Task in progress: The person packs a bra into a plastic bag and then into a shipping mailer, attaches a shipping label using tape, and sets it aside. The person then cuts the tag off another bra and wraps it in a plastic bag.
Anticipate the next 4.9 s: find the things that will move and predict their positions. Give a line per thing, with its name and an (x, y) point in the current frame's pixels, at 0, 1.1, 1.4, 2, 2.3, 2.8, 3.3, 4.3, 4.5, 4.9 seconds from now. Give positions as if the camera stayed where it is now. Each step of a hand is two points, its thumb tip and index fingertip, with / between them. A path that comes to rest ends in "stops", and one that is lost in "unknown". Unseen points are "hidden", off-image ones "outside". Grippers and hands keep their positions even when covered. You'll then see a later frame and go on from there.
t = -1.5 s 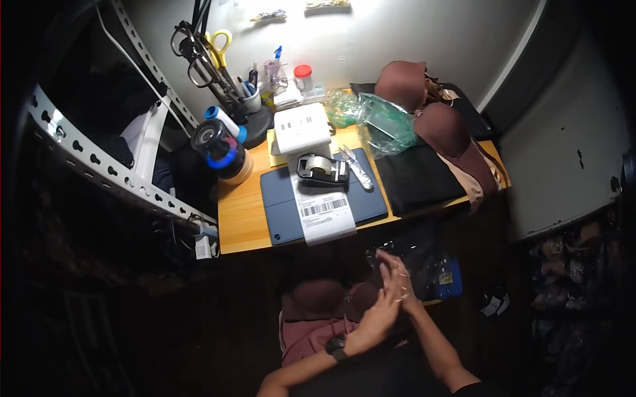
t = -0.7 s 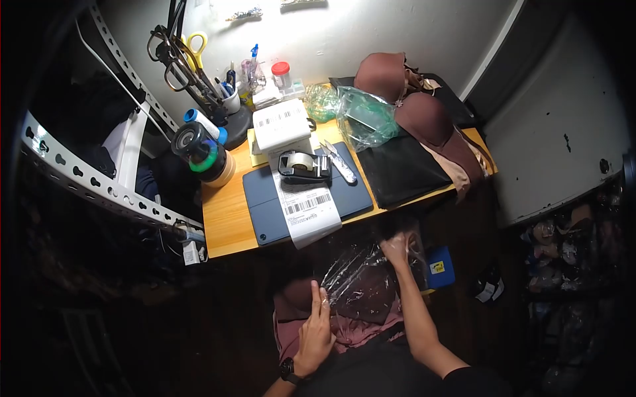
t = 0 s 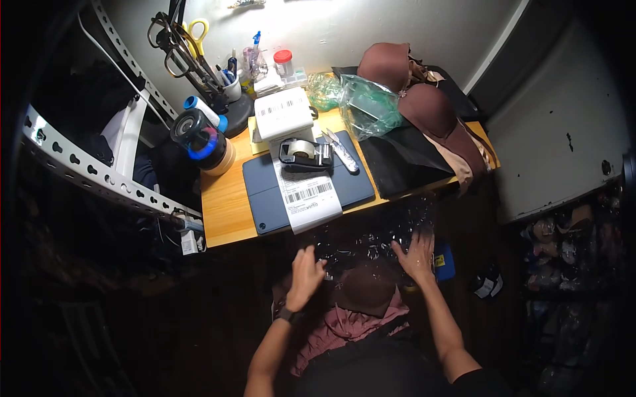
clear plastic bag: (370, 248) (364, 247) (378, 254) (359, 270) (351, 273) (339, 277) (335, 283) (339, 281) (329, 294) (329, 294)
mauve-brown padded bra: (348, 288) (402, 290) (394, 287) (343, 277) (336, 278) (329, 277) (332, 276) (333, 274) (326, 284) (326, 284)
black tape dispenser: (306, 156) (306, 156) (306, 156) (306, 156) (306, 156) (306, 156) (306, 156) (306, 156) (306, 156) (303, 175)
left hand: (320, 259)/(313, 246) (321, 270)/(326, 244) (333, 289)/(334, 248) (309, 316)/(303, 281) (316, 319)/(309, 282) (290, 312)/(280, 288) (283, 303)/(276, 280) (283, 327)/(284, 318) (286, 270)/(281, 257) (305, 215)/(275, 178)
right hand: (395, 243)/(416, 227) (434, 310)/(412, 305) (401, 264)/(389, 264) (334, 276)/(339, 265) (337, 273)/(325, 270) (341, 284)/(348, 267) (356, 315)/(348, 300) (396, 277)/(406, 252) (360, 219)/(364, 189) (305, 200)/(312, 160)

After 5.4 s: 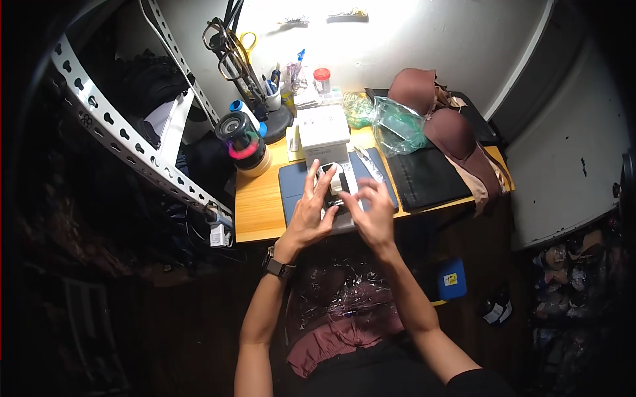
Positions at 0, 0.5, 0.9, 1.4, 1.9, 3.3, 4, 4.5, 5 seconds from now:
clear plastic bag: (346, 293) (346, 293) (346, 293) (360, 282) (354, 283) (348, 285) (352, 288) (342, 290) (342, 290)
mauve-brown padded bra: (343, 284) (343, 284) (343, 284) (358, 278) (352, 278) (346, 283) (351, 284) (341, 286) (341, 286)
left hand: (335, 210)/(338, 169) (332, 216)/(345, 203) (296, 314)/(303, 294) (297, 302)/(293, 305) (376, 286)/(383, 266) (381, 288)/(384, 270) (388, 291)/(388, 265) (364, 237)/(356, 207) (332, 210)/(344, 185)
right hand: (344, 199)/(352, 203) (386, 209)/(384, 232) (426, 269)/(428, 256) (406, 291)/(406, 292) (400, 282)/(409, 281) (388, 225)/(387, 227) (396, 277)/(412, 264) (376, 198)/(374, 186) (348, 208)/(353, 213)

